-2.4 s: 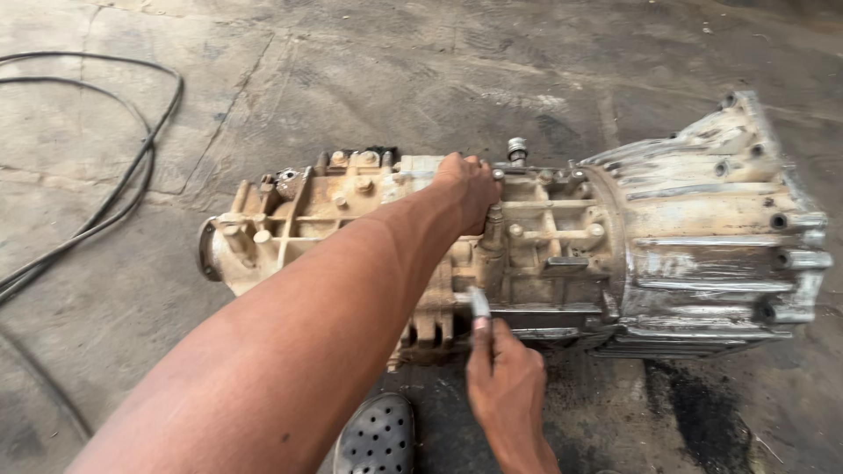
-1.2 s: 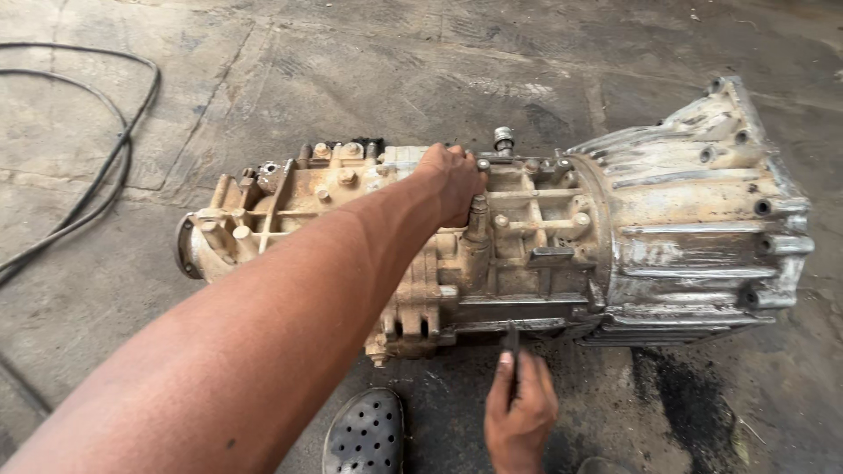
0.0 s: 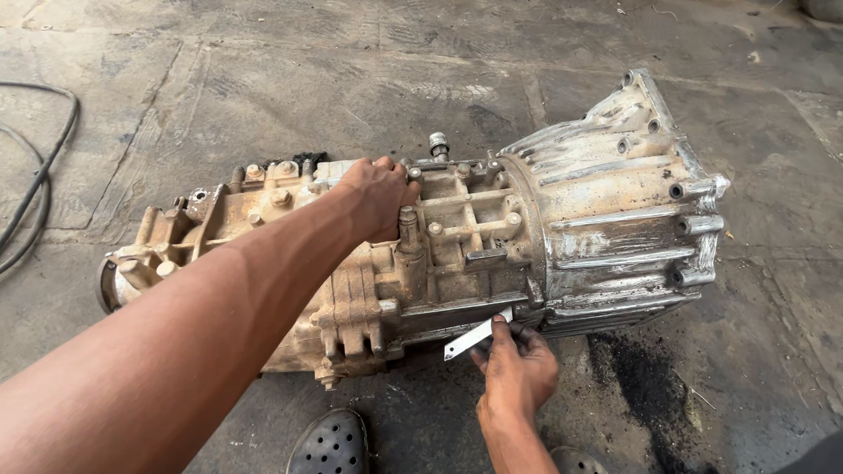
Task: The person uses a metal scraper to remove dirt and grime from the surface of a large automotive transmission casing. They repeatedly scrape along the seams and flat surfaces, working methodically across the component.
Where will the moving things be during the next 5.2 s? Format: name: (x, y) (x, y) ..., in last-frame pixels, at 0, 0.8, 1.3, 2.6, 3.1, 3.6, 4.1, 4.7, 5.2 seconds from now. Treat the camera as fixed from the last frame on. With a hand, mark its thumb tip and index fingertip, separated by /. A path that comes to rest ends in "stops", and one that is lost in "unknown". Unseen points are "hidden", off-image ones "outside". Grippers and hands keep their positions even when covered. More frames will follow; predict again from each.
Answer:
flat metal scraper blade: (477, 334) (464, 335) (463, 329) (449, 334) (436, 337) (440, 329) (449, 328) (467, 322) (479, 334)
left hand: (377, 210)/(410, 190) (374, 213)/(405, 199) (421, 224)/(394, 205) (412, 234)/(398, 202) (400, 242)/(403, 198) (406, 224)/(406, 187) (408, 230)/(405, 191) (383, 226)/(408, 183) (399, 217)/(402, 186)
right hand: (498, 325)/(502, 327) (496, 323)/(503, 325) (499, 312)/(505, 312) (479, 322)/(498, 325) (469, 323)/(489, 333) (469, 320)/(486, 318) (479, 315)/(504, 319) (504, 305)/(525, 306) (508, 316)/(523, 316)

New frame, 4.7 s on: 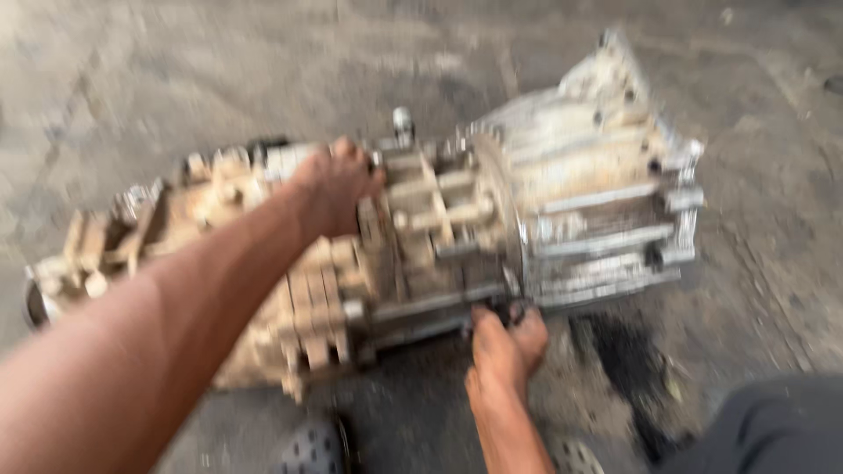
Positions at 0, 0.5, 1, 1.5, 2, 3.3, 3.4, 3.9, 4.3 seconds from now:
flat metal scraper blade: (445, 323) (458, 336) (438, 338) (433, 338) (418, 342) (416, 339) (423, 332) (417, 338) (415, 352)
left hand: (351, 226)/(376, 178) (367, 216)/(370, 181) (364, 215)/(368, 193) (359, 218)/(375, 191) (370, 224)/(352, 202) (369, 224)/(376, 191) (349, 221)/(375, 190) (378, 284)/(347, 287) (390, 354)/(395, 369)
right hand: (483, 304)/(506, 303) (487, 315)/(503, 313) (471, 333)/(475, 335) (465, 332)/(472, 335) (455, 332)/(456, 333) (407, 347)/(413, 348) (422, 341)/(426, 343) (434, 335)/(447, 340) (423, 337)/(434, 345)

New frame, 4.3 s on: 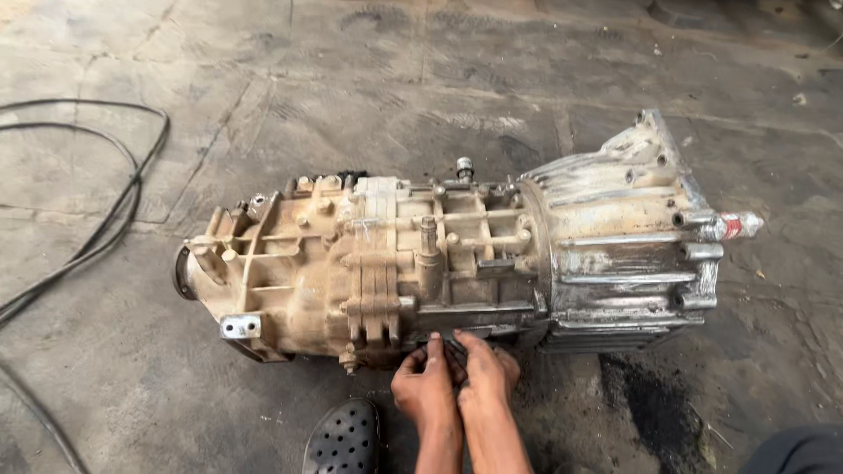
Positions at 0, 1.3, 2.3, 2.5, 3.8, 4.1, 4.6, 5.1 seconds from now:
flat metal scraper blade: (450, 341) (454, 318) (452, 328) (452, 326) (471, 319) (473, 319) (455, 319) (442, 330)
left hand: (430, 334)/(432, 351) (431, 310)/(439, 320) (430, 326)/(437, 335) (431, 318)/(437, 325) (451, 322)/(456, 338) (453, 318)/(459, 334) (435, 322)/(445, 338) (425, 329)/(432, 340)
right hand: (459, 333)/(467, 341) (471, 317)/(472, 321) (473, 321)/(471, 328) (476, 320)/(478, 325) (492, 316)/(494, 319) (492, 320)/(493, 327) (476, 323)/(476, 328) (458, 329)/(463, 335)

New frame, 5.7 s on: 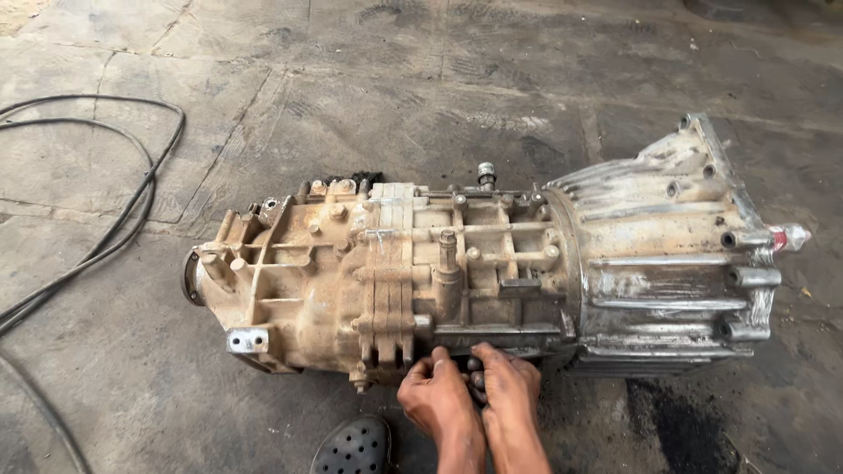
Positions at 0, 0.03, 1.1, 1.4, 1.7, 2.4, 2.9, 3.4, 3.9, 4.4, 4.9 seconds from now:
flat metal scraper blade: (460, 350) (459, 350) (457, 341) (454, 344) (464, 339) (472, 342) (467, 332) (475, 348) (493, 345) stops
left hand: (438, 350)/(454, 363) (438, 349)/(453, 361) (436, 344)/(447, 354) (433, 342)/(447, 365) (441, 336)/(450, 362) (450, 337)/(461, 362) (444, 338)/(450, 367) (451, 343)/(455, 375) (470, 348)/(474, 381) (478, 336)/(487, 368) (473, 340)/(481, 370)
right hand: (477, 344)/(473, 353) (477, 343)/(474, 351) (474, 336)/(474, 348) (474, 343)/(468, 350) (485, 338)/(479, 349) (495, 337)/(492, 346) (492, 342)/(492, 371) (499, 343)/(492, 365) (520, 352)/(520, 364) (522, 343)/(512, 357) (522, 342)/(513, 363)

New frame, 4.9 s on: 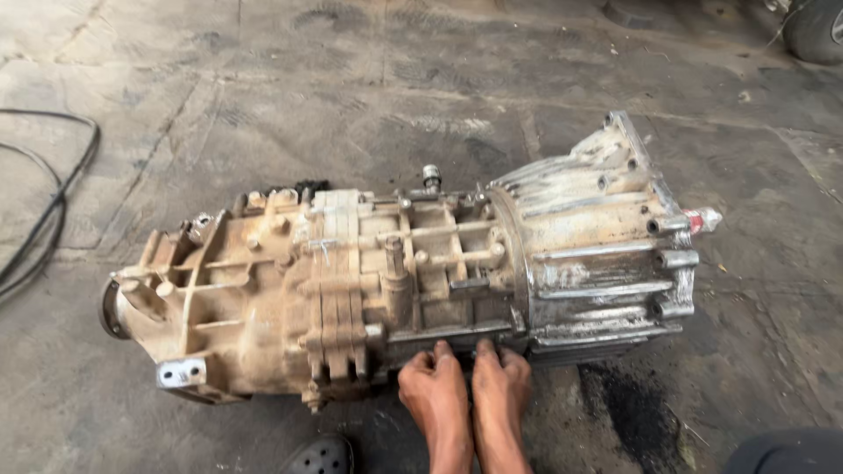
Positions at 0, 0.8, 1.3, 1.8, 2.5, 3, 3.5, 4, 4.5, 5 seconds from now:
flat metal scraper blade: (462, 344) (466, 334) (468, 343) (486, 330) (528, 336) (488, 336) (515, 314) (514, 308) (498, 329) (476, 361)
left hand: (439, 346)/(448, 375) (442, 332)/(450, 366) (446, 339)/(454, 367) (456, 340)/(470, 357) (508, 362)/(513, 360) (525, 357)/(527, 362) (523, 347)/(519, 346) (521, 346)/(515, 340) (490, 332)/(485, 333) (453, 319)/(444, 320)
right hand: (485, 344)/(479, 366) (489, 333)/(483, 359) (493, 336)/(487, 352) (487, 332)/(488, 334) (549, 357)/(547, 352) (538, 365)/(535, 349) (535, 356)/(520, 363) (530, 357)/(521, 364) (517, 379)/(515, 381) (498, 418)/(501, 425)

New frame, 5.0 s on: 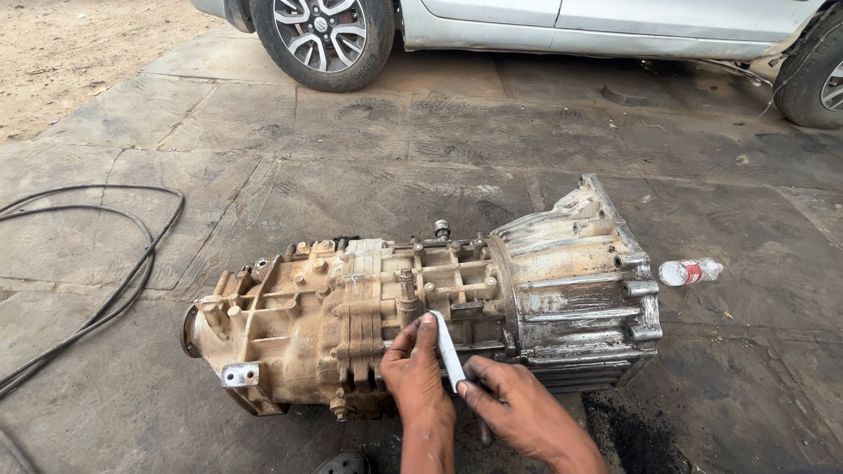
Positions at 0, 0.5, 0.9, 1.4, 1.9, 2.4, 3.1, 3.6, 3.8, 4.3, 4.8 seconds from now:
flat metal scraper blade: (448, 350) (455, 343) (443, 343) (436, 383) (423, 375) (420, 374) (418, 368) (420, 360) (423, 374) (422, 348) (423, 366)
left hand: (431, 320)/(427, 322) (371, 318)/(376, 312) (265, 369)/(252, 374) (410, 371)/(423, 390) (407, 375)/(415, 384) (403, 374)/(411, 386) (398, 369)/(411, 378) (395, 356)/(409, 368) (402, 372)/(415, 381) (396, 350)/(411, 357) (399, 358)/(416, 365)
right hand: (460, 389)/(466, 399) (466, 376)/(467, 386) (459, 367)/(457, 372) (454, 397)/(458, 397) (444, 369)/(451, 371) (438, 366)/(440, 377) (439, 365)/(436, 373) (442, 365)/(438, 374) (444, 366)/(441, 380) (446, 356)/(440, 365) (447, 352)/(444, 363)

